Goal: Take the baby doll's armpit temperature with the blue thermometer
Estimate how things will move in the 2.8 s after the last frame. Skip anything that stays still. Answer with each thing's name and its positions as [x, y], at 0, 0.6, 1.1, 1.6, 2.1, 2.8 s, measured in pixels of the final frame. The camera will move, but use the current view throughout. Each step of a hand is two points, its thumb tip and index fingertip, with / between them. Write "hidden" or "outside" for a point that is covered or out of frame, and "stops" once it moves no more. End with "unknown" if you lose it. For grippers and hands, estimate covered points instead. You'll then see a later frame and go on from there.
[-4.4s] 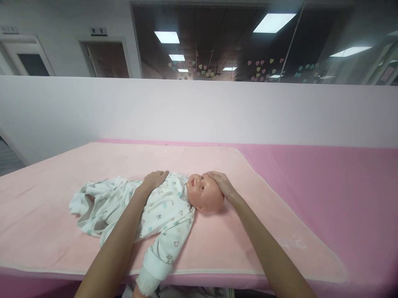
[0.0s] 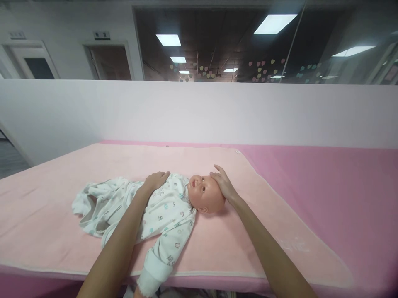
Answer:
blue-tipped thermometer: hidden hidden hidden hidden [188, 161] [170, 167]
white patterned baby onesie: [149, 212] [149, 212] [149, 212] [149, 210] [153, 209] [142, 207]
left hand: [170, 172]/[167, 179] [179, 181]/[180, 177] [177, 183]/[179, 185] [171, 173]/[173, 175] [175, 184]/[181, 175] [153, 162]/[157, 165]
right hand: [211, 172]/[210, 169] [210, 172]/[211, 181] [210, 170]/[208, 174] [177, 180]/[175, 183] [201, 152]/[206, 163] [190, 168]/[196, 175]

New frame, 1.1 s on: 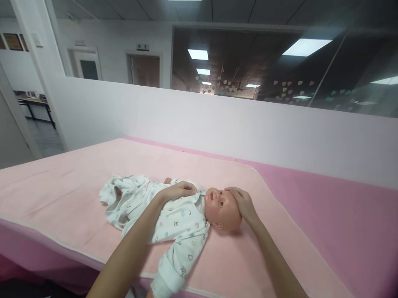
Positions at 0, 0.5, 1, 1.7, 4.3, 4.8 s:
blue-tipped thermometer: hidden hidden [212, 174] [191, 176] [218, 244] [217, 240]
white patterned baby onesie: [165, 216] [165, 214] [168, 214] [159, 210] stops
left hand: [195, 192]/[195, 195] [190, 181]/[191, 184] [193, 194]/[198, 185] [176, 168]/[179, 172] unknown
right hand: [230, 187]/[226, 190] [195, 190]/[192, 192] [227, 169]/[230, 181] [212, 181]/[218, 190] [217, 261]/[218, 284] [187, 208]/[183, 207]

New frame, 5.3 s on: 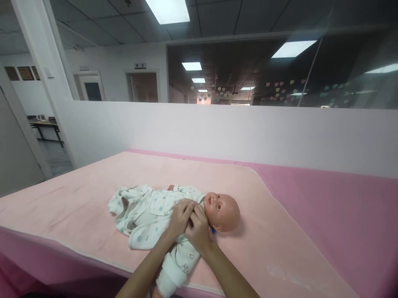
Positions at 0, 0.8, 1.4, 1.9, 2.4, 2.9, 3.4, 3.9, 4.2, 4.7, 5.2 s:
left hand: [193, 201]/[198, 210] [188, 198]/[194, 202] [194, 205]/[194, 208] [191, 200]/[192, 201] [191, 201]/[190, 205] [191, 201]/[191, 206] [190, 201]/[190, 204] [189, 209]/[192, 206] stops
right hand: [190, 214]/[182, 212] [190, 214]/[185, 212] [189, 218]/[185, 221] [191, 212]/[185, 214] [192, 209]/[186, 209] [192, 208]/[189, 203] [192, 207]/[188, 205] [191, 207]/[188, 203] [192, 206]/[189, 201] [193, 206]/[190, 200] [191, 209]/[188, 203]

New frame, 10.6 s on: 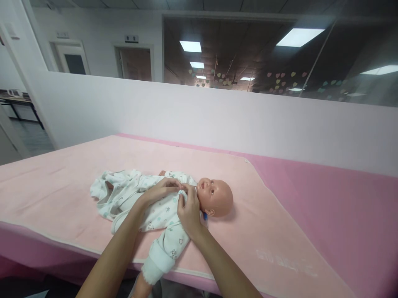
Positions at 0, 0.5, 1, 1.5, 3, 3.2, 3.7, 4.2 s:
left hand: [182, 189]/[183, 190] [170, 179]/[173, 179] [164, 198]/[168, 191] [164, 197]/[169, 193] [156, 194]/[160, 197] [157, 194]/[161, 195] [163, 195]/[167, 194] [160, 198]/[162, 187]
right hand: [183, 193]/[180, 184] [175, 195]/[173, 183] [171, 196]/[170, 196] [174, 192]/[171, 195] [174, 191]/[170, 193] [174, 190]/[170, 193] [174, 192]/[170, 193] [166, 198]/[160, 201]

